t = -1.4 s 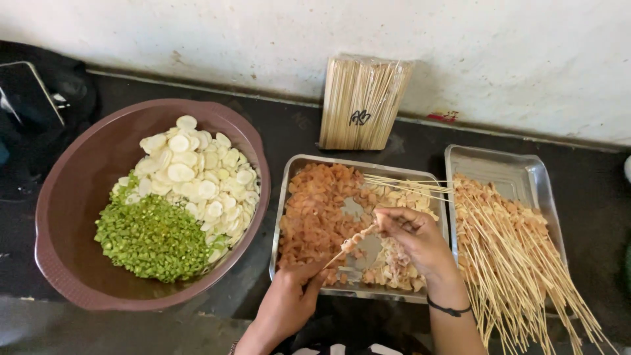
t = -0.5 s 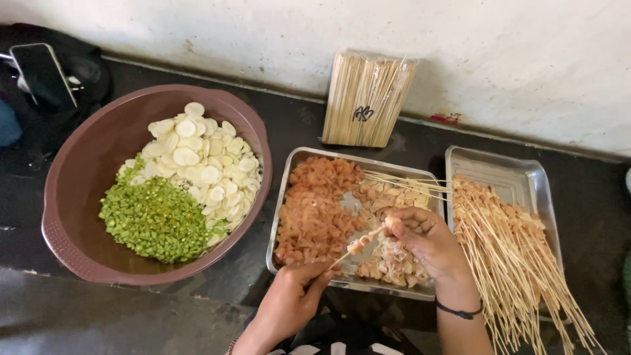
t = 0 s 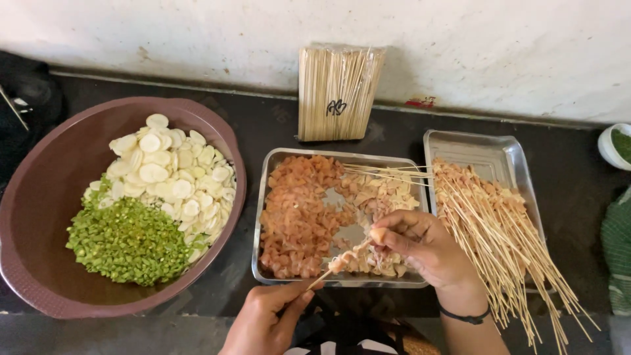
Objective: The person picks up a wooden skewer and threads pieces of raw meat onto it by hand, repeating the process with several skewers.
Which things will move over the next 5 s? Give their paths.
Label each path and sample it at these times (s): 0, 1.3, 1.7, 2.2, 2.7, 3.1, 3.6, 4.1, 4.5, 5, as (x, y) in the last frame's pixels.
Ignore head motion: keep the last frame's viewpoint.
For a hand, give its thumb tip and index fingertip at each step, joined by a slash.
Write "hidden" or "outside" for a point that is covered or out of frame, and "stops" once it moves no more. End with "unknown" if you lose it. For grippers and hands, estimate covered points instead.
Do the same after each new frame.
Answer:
wooden skewer with meat: (337, 265) (335, 245) (333, 239) (335, 243) (331, 240) (332, 243) (328, 245) (333, 253) (336, 256) (332, 250)
pink raw meat piece: (378, 236) (362, 216) (359, 205) (375, 195) (366, 196) (368, 198) (365, 203) (381, 215) (374, 219) (372, 203)
left hand: (308, 295)/(316, 283) (311, 275)/(322, 274) (312, 271)/(325, 267) (313, 275)/(323, 276) (311, 270)/(323, 274) (311, 274)/(322, 278) (306, 276)/(317, 279) (307, 281)/(313, 277) (308, 285)/(316, 284) (307, 278)/(315, 279)
right hand: (391, 239)/(379, 229) (367, 223)/(355, 203) (369, 211)/(359, 202) (374, 204)/(366, 198) (369, 201)/(360, 186) (372, 205)/(368, 194) (370, 211)/(362, 200) (393, 223)/(381, 213) (397, 207)/(372, 203) (371, 209)/(366, 203)

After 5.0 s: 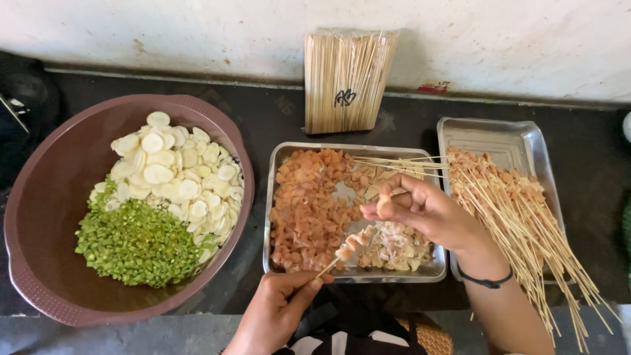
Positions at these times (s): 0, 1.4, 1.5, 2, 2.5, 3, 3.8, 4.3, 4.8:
wooden skewer with meat: (343, 253) (345, 249) (344, 246) (340, 244) (342, 245) (343, 248) (340, 244) (341, 245) (330, 238)
pink raw meat piece: (385, 205) (382, 211) (380, 210) (373, 206) (371, 212) (370, 219) (362, 213) (363, 219) (357, 210)
left hand: (317, 284)/(326, 283) (320, 275)/(325, 277) (320, 276)/(327, 275) (317, 276)/(324, 276) (319, 278)/(327, 282) (319, 281)/(328, 280) (320, 281)/(331, 281) (320, 275)/(330, 277) (312, 270)/(317, 257)
right hand: (384, 212)/(378, 205) (387, 221)/(378, 213) (381, 220)/(371, 212) (379, 213)/(366, 208) (369, 222)/(358, 217) (379, 218)/(368, 211) (387, 215)/(360, 204) (368, 219)/(358, 212) (361, 213)/(350, 198)

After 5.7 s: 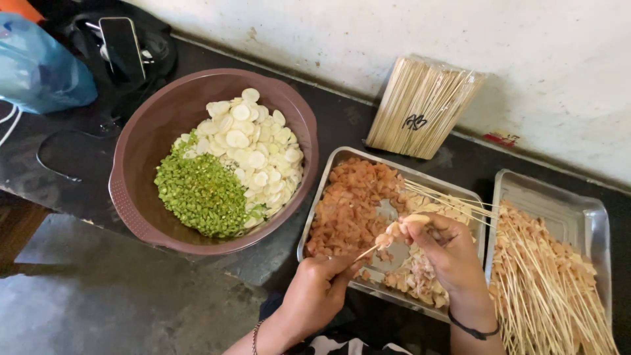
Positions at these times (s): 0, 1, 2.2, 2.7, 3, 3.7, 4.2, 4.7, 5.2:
wooden skewer with meat: (382, 242) (407, 266) (428, 258) (433, 260) (425, 257) (426, 268) (430, 261) (450, 235) (486, 189)
pink raw meat piece: (412, 222) (443, 252) (467, 243) (461, 241) (454, 240) (449, 253) (454, 243) (467, 212) (477, 162)
left hand: (358, 267)/(360, 262) (375, 287)/(383, 272) (402, 279)/(411, 281) (410, 277)/(420, 293) (404, 276)/(415, 288) (403, 285)/(412, 297) (406, 280)/(418, 291) (433, 265)/(447, 274) (466, 226)/(478, 217)
right hand: (413, 227)/(403, 220) (448, 253)/(440, 244) (474, 251)/(466, 232) (461, 248)/(457, 241) (446, 248)/(442, 248) (455, 252)/(450, 245) (480, 260)/(463, 242) (493, 252)/(474, 231) (509, 252)/(499, 245)

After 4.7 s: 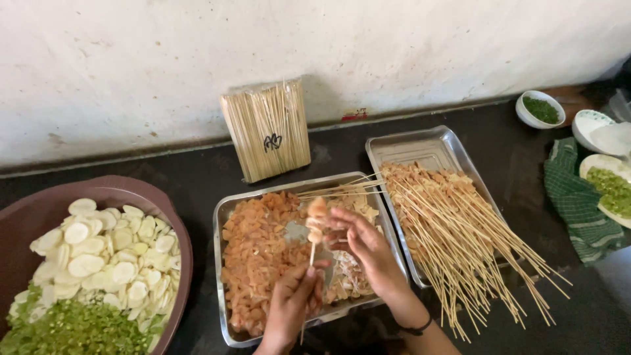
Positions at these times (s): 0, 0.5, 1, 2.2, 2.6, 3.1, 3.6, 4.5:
wooden skewer with meat: (314, 237) (327, 172) hidden hidden hidden hidden hidden hidden
pink raw meat piece: (317, 207) (307, 154) hidden hidden hidden hidden hidden hidden
thin wooden skewer: hidden hidden hidden (292, 259) (238, 279) (234, 277) (210, 281) (211, 276)
left hand: (314, 275)/(332, 272) (321, 220)/(329, 204) (282, 238)/(262, 206) (283, 284)/(286, 280) (235, 322)/(242, 330) (227, 322)/(237, 327) (207, 328)/(221, 333) (208, 324)/(216, 336)
right hand: (343, 236)/(327, 222) (371, 215)/(363, 212) (446, 184)/(450, 177) (301, 243)/(295, 245) (275, 219)/(276, 221) (246, 208)/(240, 201) (248, 232)/(248, 227) (232, 222)/(230, 216)

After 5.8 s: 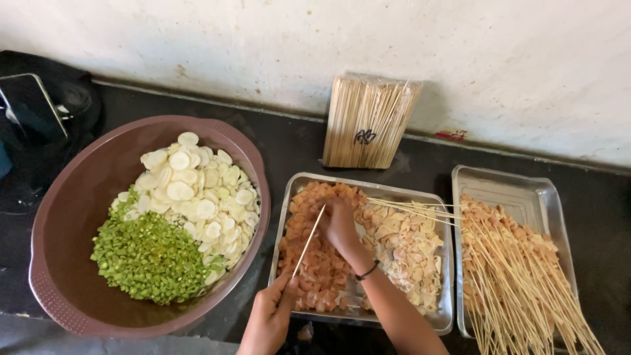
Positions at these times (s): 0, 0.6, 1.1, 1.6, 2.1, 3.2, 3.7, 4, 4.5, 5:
thin wooden skewer: (308, 243) (319, 253) (333, 269) (331, 268) (328, 271) (322, 256) (306, 246) (308, 243) (302, 243) (314, 251)
pink raw meat chunk: hidden (360, 219) (364, 231) (362, 234) (353, 236) (333, 235) (316, 223) (317, 223) (311, 224) (325, 233)
left hand: (296, 282)/(301, 274) (302, 292)/(308, 300) (309, 305)/(314, 311) (306, 303)/(311, 308) (306, 304)/(314, 306) (307, 288)/(314, 283) (295, 280)/(297, 267) (295, 279)/(300, 274) (288, 279)/(294, 273) (299, 287)/(303, 283)
right hand: (311, 221)/(323, 207) (367, 224)/(357, 220) (375, 226)/(365, 221) (372, 230)/(361, 228) (358, 235)/(350, 235) (343, 241)/(332, 239) (337, 205)/(334, 200) (310, 239)/(315, 227) (322, 231)/(320, 231) (353, 223)/(347, 228)

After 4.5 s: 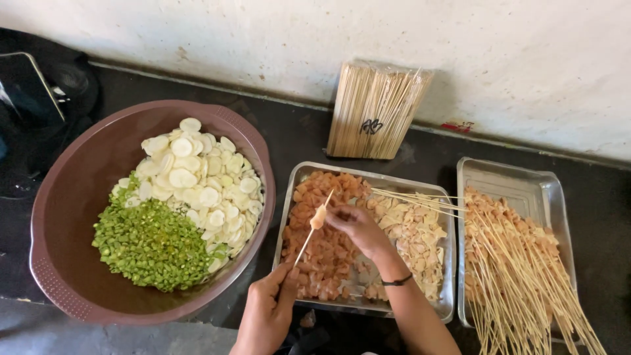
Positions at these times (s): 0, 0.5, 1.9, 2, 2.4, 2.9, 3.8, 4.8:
thin wooden skewer: (310, 237) (321, 245) (332, 252) (335, 252) (349, 268) (355, 275) (352, 276) (346, 274)
pink raw meat chunk: (318, 217) (333, 227) (346, 234) (349, 235) (364, 252) (371, 262) (370, 262) (363, 260)
pale raw meat strip: hidden hidden (397, 223) (399, 222) (410, 229) (406, 228) (397, 232) (401, 242)
left hand: (296, 273)/(301, 266) (306, 281)/(310, 276) (316, 285)/(318, 279) (318, 286)/(319, 279) (326, 298)/(329, 296) (328, 304)/(331, 301) (322, 306)/(330, 293) (320, 301)/(328, 290)
right hand: (327, 224)/(324, 224) (360, 217)/(354, 222) (396, 229)/(396, 228) (401, 227)/(402, 218) (414, 233)/(408, 223) (405, 241)/(406, 221) (406, 241)/(398, 221) (393, 247)/(391, 237)

